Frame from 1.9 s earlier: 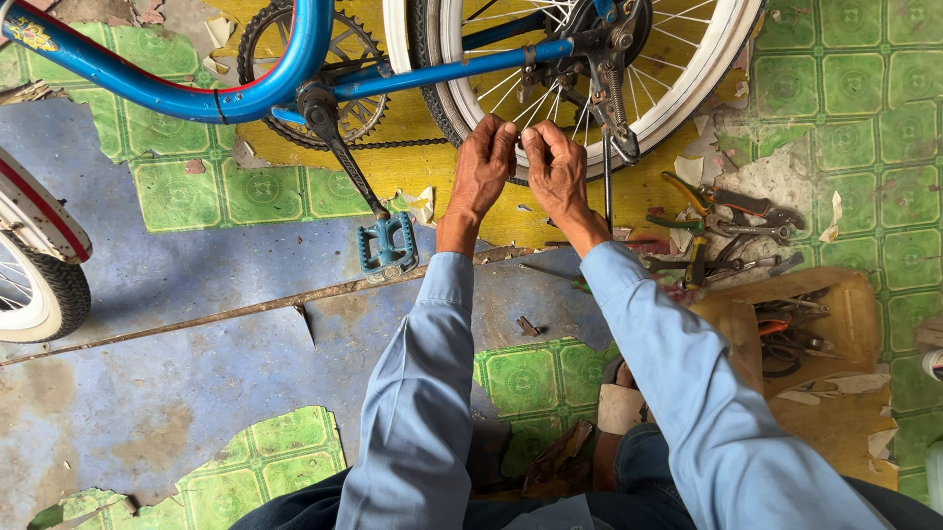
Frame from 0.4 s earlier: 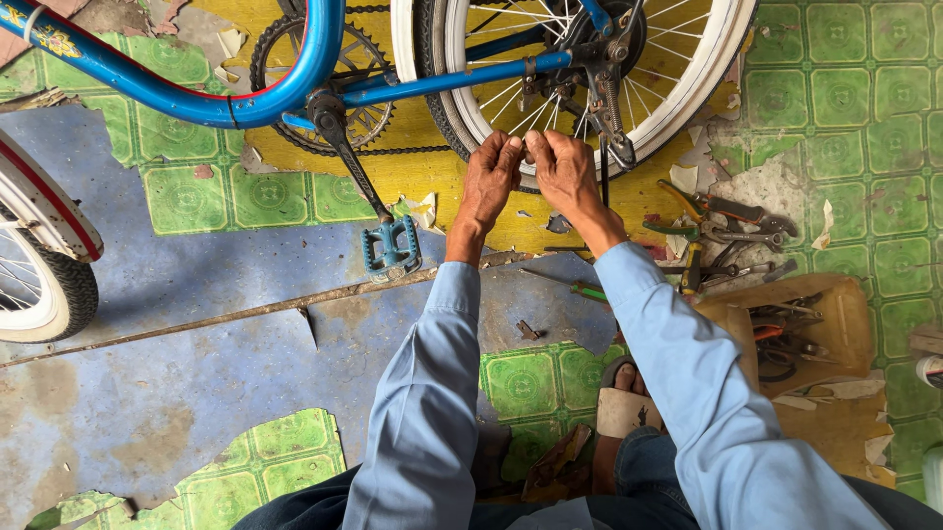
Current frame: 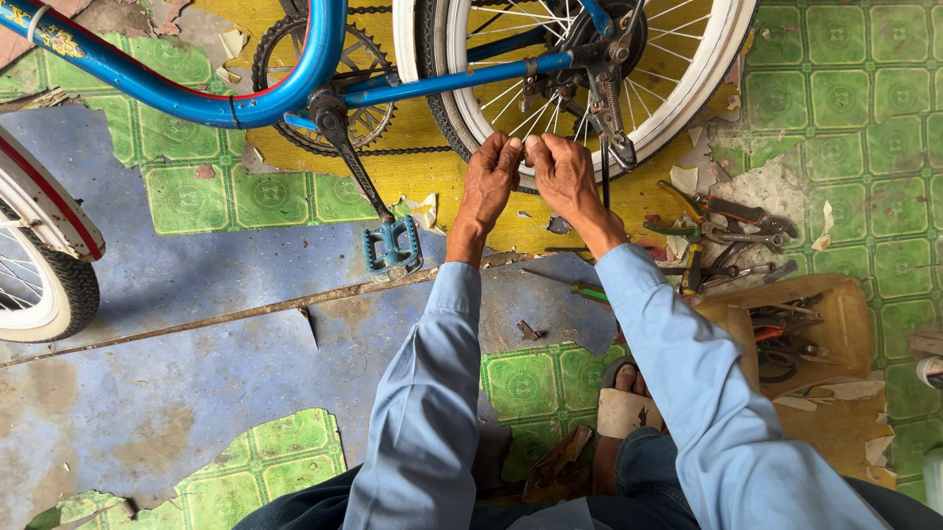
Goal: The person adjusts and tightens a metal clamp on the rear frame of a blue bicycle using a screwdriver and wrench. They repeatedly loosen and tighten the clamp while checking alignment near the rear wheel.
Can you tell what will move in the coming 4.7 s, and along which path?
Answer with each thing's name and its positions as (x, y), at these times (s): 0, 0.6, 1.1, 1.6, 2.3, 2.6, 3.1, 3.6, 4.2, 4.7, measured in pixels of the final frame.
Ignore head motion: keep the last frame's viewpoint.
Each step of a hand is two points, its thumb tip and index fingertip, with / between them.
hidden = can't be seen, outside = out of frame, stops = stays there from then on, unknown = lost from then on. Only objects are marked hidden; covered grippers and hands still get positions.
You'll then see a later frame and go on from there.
left hand: (515, 138)/(515, 162) (515, 136)/(514, 162) (516, 140)/(516, 166) (521, 152)/(521, 149) (527, 154)/(530, 161) (525, 152)/(525, 150) (524, 153)/(526, 148) (512, 147)/(516, 144) (518, 146)/(522, 139) (513, 145)/(516, 158)
right hand: (526, 135)/(530, 154) (528, 153)/(532, 151) (533, 149)/(537, 152) (540, 143)/(541, 157) (538, 145)/(541, 161) (538, 140)/(545, 167) (534, 144)/(538, 171) (527, 148)/(528, 158) stops

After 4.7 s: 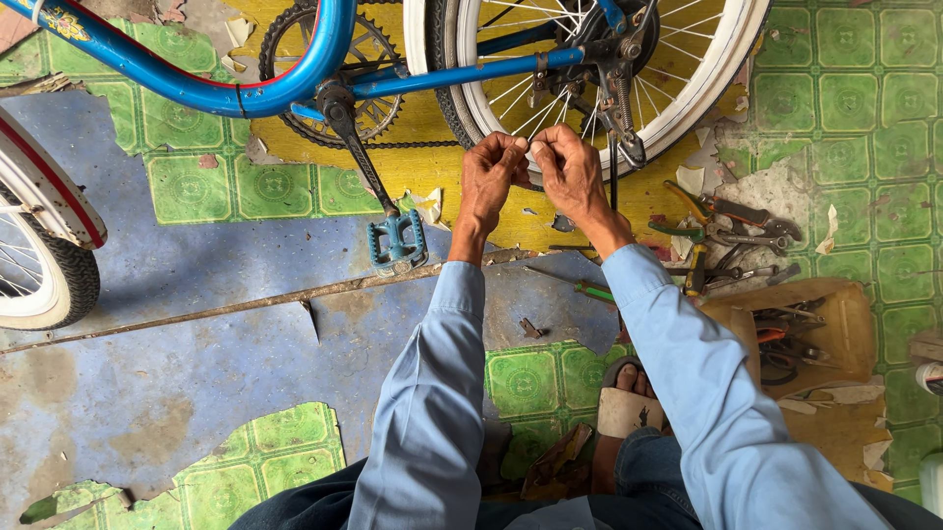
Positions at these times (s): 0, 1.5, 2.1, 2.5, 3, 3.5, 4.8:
small metal clamp bolt: (528, 144) (539, 151) (542, 151) (538, 140) (537, 124) (535, 118) (535, 113)
left hand: (522, 141)/(523, 153) (531, 150)/(535, 153) (505, 120)/(511, 121) (514, 108)/(517, 107) (520, 105)/(525, 104) stops
right hand: (534, 145)/(538, 148) (543, 144)/(545, 166) (546, 144)/(541, 157) (551, 139)/(538, 134) (551, 128)/(548, 119) (549, 120)/(549, 111) (542, 113)/(539, 104)

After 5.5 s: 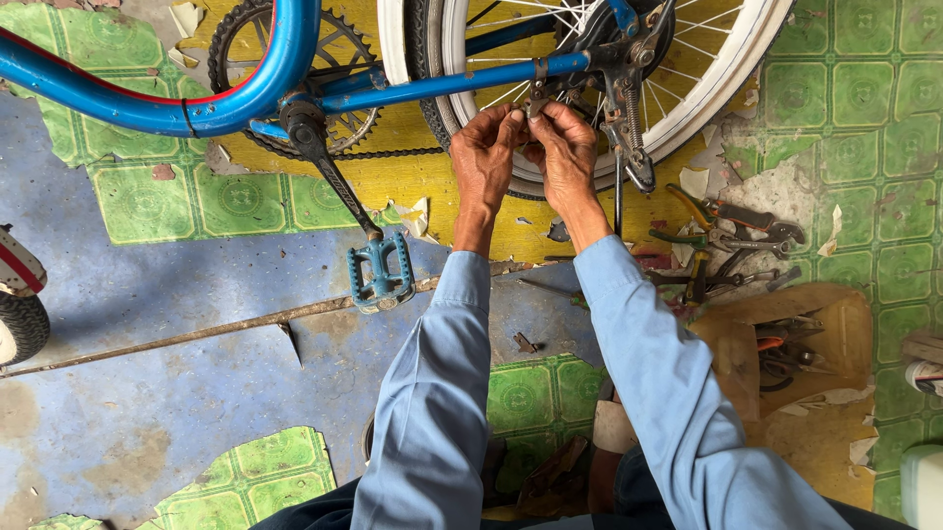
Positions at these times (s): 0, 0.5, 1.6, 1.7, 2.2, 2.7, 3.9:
small metal clamp bolt: (526, 119) (525, 118) (526, 116) (526, 114) (528, 115) (528, 128) (532, 153)
left hand: (515, 114)/(514, 107) (514, 112)/(513, 103) (515, 113)/(515, 98) (515, 111)/(515, 95) (513, 113)/(508, 95) (509, 115)/(503, 101) (522, 140)/(527, 164)
right hand: (533, 116)/(528, 110) (535, 115)/(531, 105) (534, 111)/(527, 107) (532, 112)/(528, 109) (532, 110)/(527, 105) (542, 129)/(536, 120) (540, 157)/(540, 151)

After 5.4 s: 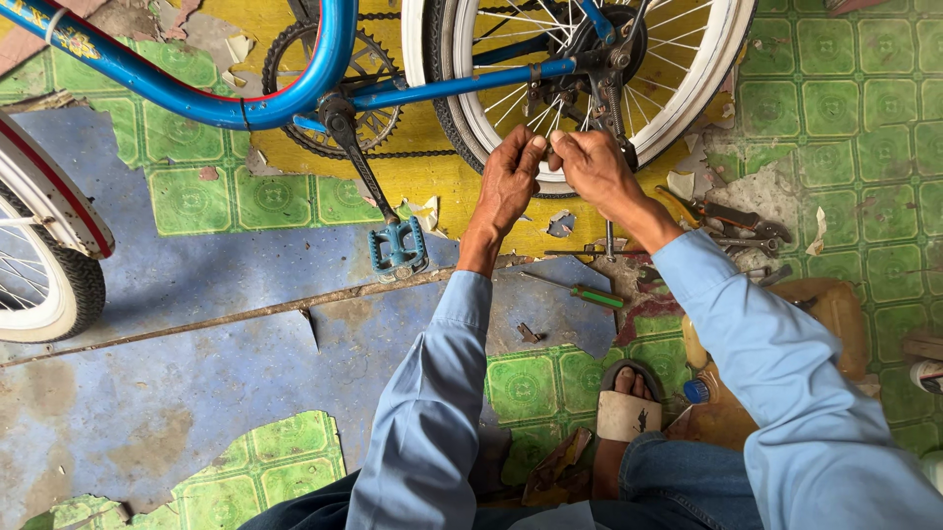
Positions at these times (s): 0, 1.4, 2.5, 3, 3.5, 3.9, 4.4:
small metal clamp bolt: (548, 141) (524, 140) (544, 128) (548, 126) (539, 128) stops
left hand: (543, 135)/(539, 158) (502, 105)/(507, 127) (511, 111)/(522, 126) (514, 105)/(522, 120) (512, 107)/(519, 124) stops
right hand: (556, 139)/(557, 170) (544, 137)/(538, 129) (562, 128)/(563, 116) (565, 127)/(564, 116) (552, 127)/(552, 117) (549, 129)/(552, 117) (543, 127)/(543, 117)

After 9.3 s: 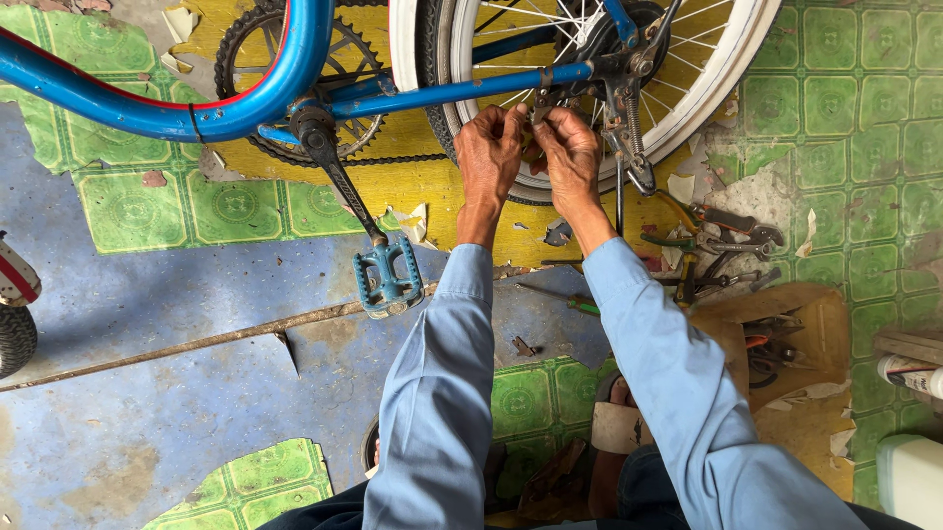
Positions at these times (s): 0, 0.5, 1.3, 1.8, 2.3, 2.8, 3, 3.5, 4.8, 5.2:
small metal clamp bolt: (530, 122) (532, 124) (532, 124) (532, 125) (532, 126) (533, 124) (532, 124) (533, 125) (496, 106) (496, 106)
left hand: (521, 105)/(519, 128) (523, 117)/(521, 118) (520, 112)/(521, 119) (519, 116)/(519, 115) (520, 116)/(523, 116) (520, 112)/(520, 120) (519, 110)/(520, 122) (519, 112)/(519, 116) (493, 145)/(474, 129) (493, 150)/(471, 138)
right hand: (537, 120)/(533, 118) (536, 125)/(532, 121) (535, 124)/(530, 117) (536, 124)/(532, 122) (536, 124)/(530, 124) (540, 123)/(537, 116) (538, 119)/(535, 121) (538, 121)/(534, 123) (802, 336)/(796, 326) (764, 328)/(750, 310)

